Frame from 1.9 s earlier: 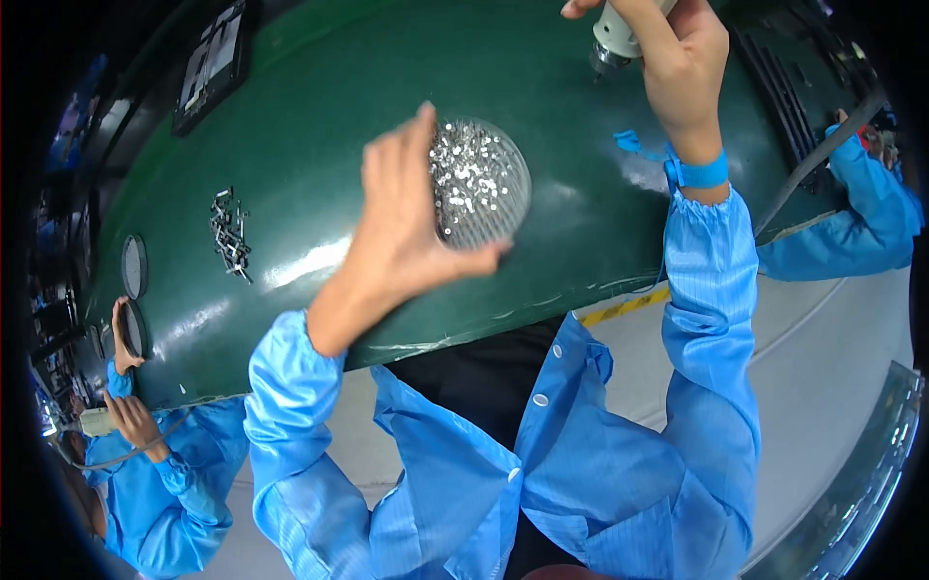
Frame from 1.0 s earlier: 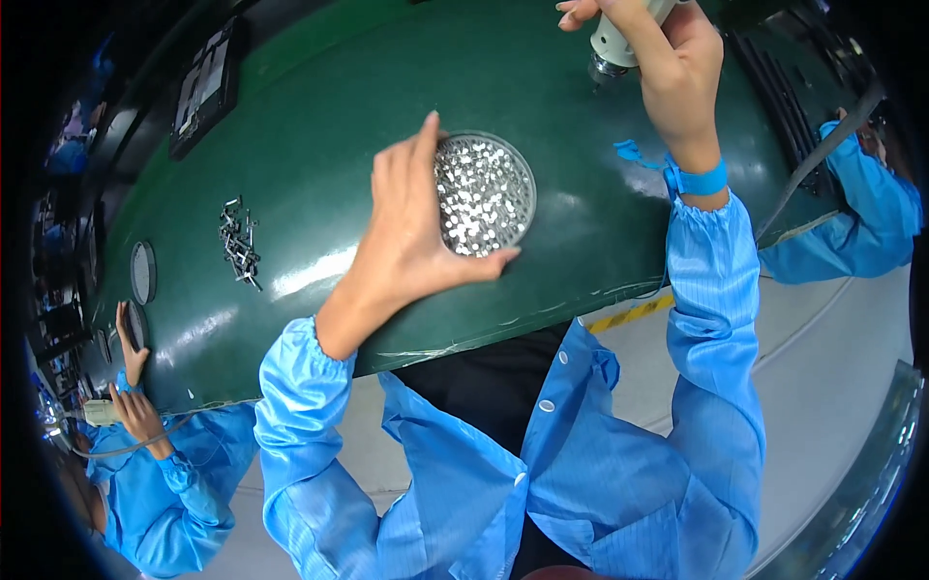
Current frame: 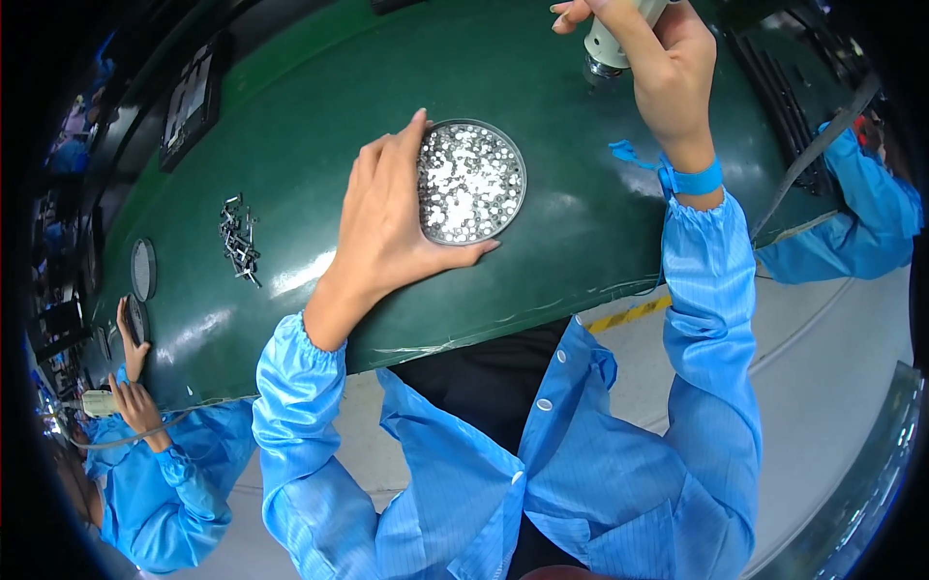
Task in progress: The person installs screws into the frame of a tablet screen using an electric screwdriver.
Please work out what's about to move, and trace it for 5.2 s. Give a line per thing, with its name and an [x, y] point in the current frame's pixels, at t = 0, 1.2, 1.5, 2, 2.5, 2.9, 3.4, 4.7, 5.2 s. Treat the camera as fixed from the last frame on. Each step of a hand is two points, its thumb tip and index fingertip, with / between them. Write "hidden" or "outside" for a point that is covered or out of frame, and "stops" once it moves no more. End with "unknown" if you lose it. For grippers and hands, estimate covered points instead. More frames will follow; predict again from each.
round perforated screw tray: [466, 181] [475, 211] [481, 221] [497, 234] [501, 253] [521, 196] [572, 109] stops
pale green electric screwdriver: [621, 29] [605, 29] [600, 34] [599, 28] [591, 30] [613, 23] outside outside outside
tablet screen with black frame: hidden [324, 15] [324, 15] [324, 15] [324, 15] [324, 15] [324, 15] [400, 269] [394, 287]
left hand: [480, 252]/[427, 127] [488, 274]/[433, 138] [492, 284]/[443, 147] [506, 296]/[465, 159] [495, 312]/[475, 167] [507, 256]/[508, 118] [435, 25]/outside [391, 304]/[366, 271] [227, 196]/[215, 195]
right hand: [620, 2]/outside [643, 3]/outside outside outside outside outside outside outside outside

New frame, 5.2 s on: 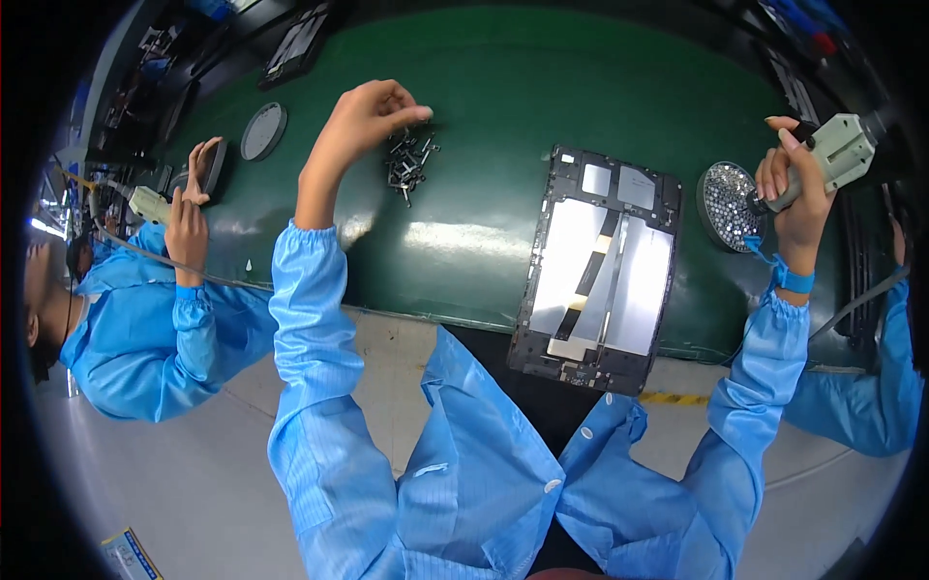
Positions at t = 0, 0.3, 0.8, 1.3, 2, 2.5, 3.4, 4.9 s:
pale green electric screwdriver: [827, 159] [826, 161] [823, 154] [824, 157] [801, 141] [646, 120] [605, 122] [616, 106]
small metal bracket: hidden [433, 136] [505, 105] [564, 155] [559, 189] [567, 203] [563, 200] hidden
left hand: [425, 114]/[408, 108] [438, 131]/[414, 131] [507, 112]/[508, 100] [557, 153]/[554, 149] [556, 190]/[557, 188] [554, 211]/[561, 209] [546, 206]/[555, 205] [534, 183]/[538, 182]
right hand: [787, 137]/[766, 119] [785, 141]/[767, 125] [780, 137]/[763, 121] [780, 140]/[759, 126] [761, 129]/[722, 112] [583, 123]/[551, 125] [571, 119]/[535, 124] [543, 121]/[538, 116]

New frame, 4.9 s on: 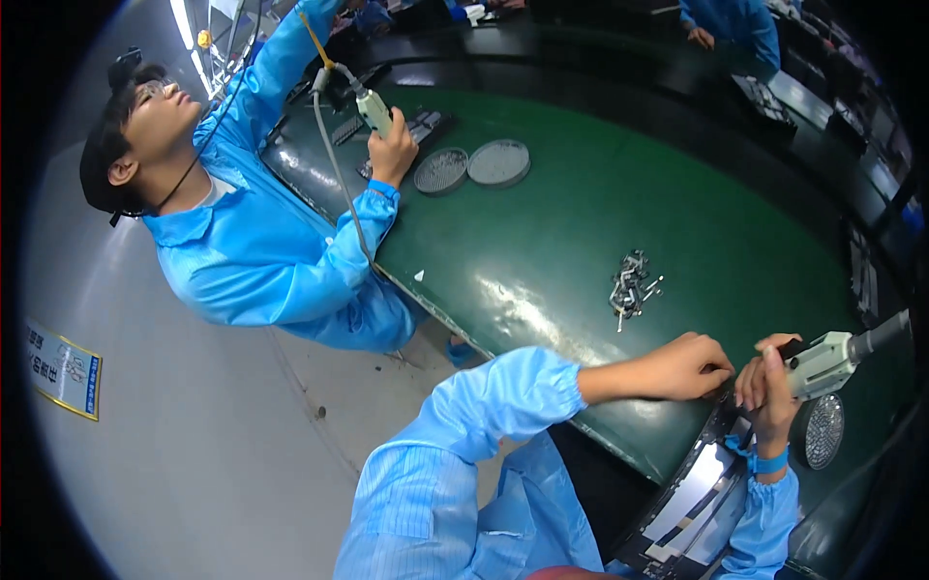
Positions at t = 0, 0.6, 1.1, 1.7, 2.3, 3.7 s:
pale green electric screwdriver: [816, 367] [892, 390] [894, 389] hidden [884, 426] [885, 451]
tablet screen with black frame: [694, 493] [732, 454] [766, 218] [773, 159] [723, 160] [723, 160]
tablet screen with black frame: [862, 275] [862, 275] [862, 275] [862, 275] [825, 202] [734, 441]
left hand: [728, 377]/[727, 375] [668, 539]/[703, 475] [766, 271]/[763, 227] [787, 210]/[781, 184] [833, 243]/[811, 211] [652, 258]/[652, 245]
right hand: [773, 350]/[768, 340] [872, 367]/[868, 345] [879, 367]/[874, 354] [888, 413]/[888, 403] [872, 416]/[872, 403] [871, 428]/[871, 409]

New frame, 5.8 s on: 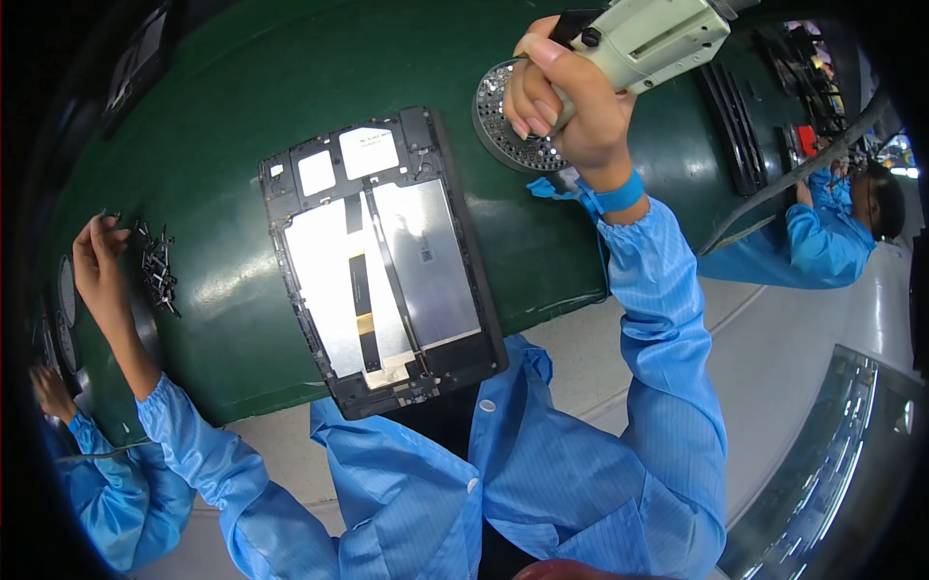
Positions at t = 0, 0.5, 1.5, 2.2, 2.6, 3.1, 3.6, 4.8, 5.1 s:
pale green electric screwdriver: [642, 43] [640, 50] [673, 57] [675, 64] [549, 21] [270, 126] [291, 167] [253, 195] [270, 158]
small metal bracket: [113, 219] [102, 207] [273, 147] [280, 162] [335, 221] [329, 226] [338, 229] [322, 242] [320, 241]
left hand: [102, 227]/[105, 215] [93, 218]/[107, 193] [261, 158]/[269, 152] [274, 168]/[275, 158] [329, 221]/[331, 207] [314, 237]/[325, 229] [326, 235]/[331, 233] [308, 246]/[324, 235] [308, 245]/[319, 242]
right hand: [549, 47]/[519, 45] [555, 48]/[527, 41] [592, 46]/[551, 23] [602, 55]/[563, 27] [462, 37]/[430, 37] [235, 156]/[208, 174] [280, 156]/[233, 184] [248, 163]/[214, 205] [231, 167]/[254, 205]

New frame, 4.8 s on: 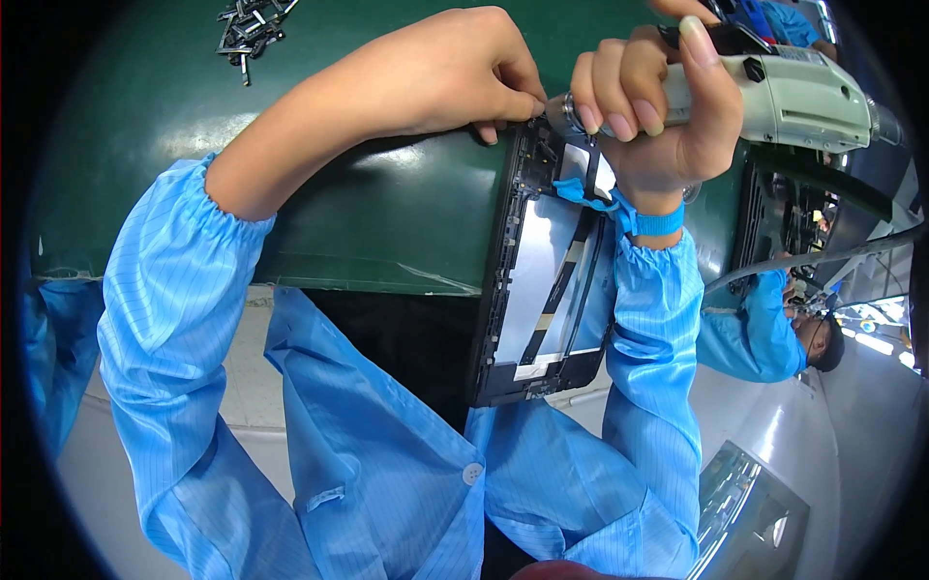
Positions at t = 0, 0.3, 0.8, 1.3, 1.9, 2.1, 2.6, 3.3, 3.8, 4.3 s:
pale green electric screwdriver: [769, 99] [772, 92] [750, 99] [702, 74] [695, 47] [701, 49] [707, 65] [794, 114] [810, 180] [791, 186]
tablet screen with black frame: [547, 268] [547, 268] [547, 268] [547, 268] [545, 275] [550, 276] [558, 279] [561, 274] [545, 206] [544, 120]
left hand: [539, 105]/[533, 108] [541, 105]/[526, 110] [523, 111]/[520, 110] [527, 83]/[529, 90] [497, 169]/[528, 143] [511, 160]/[536, 134] [513, 207]/[542, 185] [488, 397]/[542, 335] [476, 350]/[510, 264] [491, 295]/[465, 148]
right hand: [724, 46]/[647, 5] [672, 7]/[642, 43] outside/[629, 32] [629, 7]/[598, 19] [628, 8]/[596, 25] [631, 11]/[598, 29] [628, 15]/[603, 31] [761, 56]/[716, 8] [785, 146]/[775, 121] [768, 152]/[762, 133]

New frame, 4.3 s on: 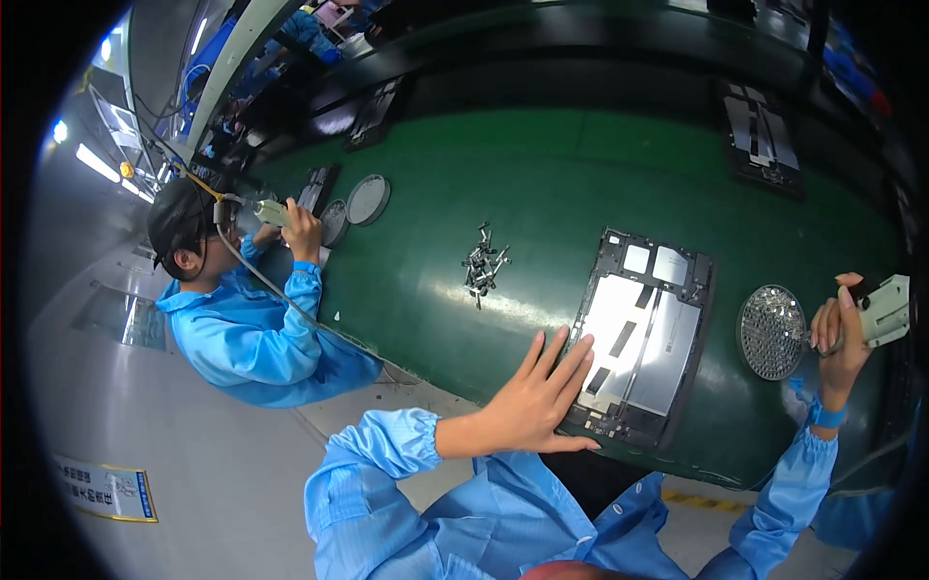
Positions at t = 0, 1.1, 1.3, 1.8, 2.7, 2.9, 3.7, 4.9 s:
pale green electric screwdriver: [877, 316] [906, 355] [894, 345] [886, 348] [866, 308] [854, 305] [841, 277] [839, 271]
tablet screen with black frame: [639, 338] [627, 85] [585, 89] stops
tablet screen with black frame: [759, 133] [759, 133] [732, 129] [726, 145] [641, 368] stops
small metal bracket: hidden hidden hidden hidden hidden [468, 210] [453, 198] [465, 188]
left hand: [595, 441]/[589, 357] [690, 109]/[663, 99] [734, 135]/[686, 118] [674, 103]/[671, 117] [475, 212]/[468, 211] [465, 202]/[459, 202] [447, 199]/[449, 197] [461, 198]/[462, 180]
right hand: [847, 292]/[840, 274] [885, 323]/[885, 311] [868, 317]/[867, 309] [851, 313]/[849, 301] [826, 295]/[817, 274] [815, 288]/[803, 269] [800, 258]/[787, 243] [797, 253]/[784, 245]

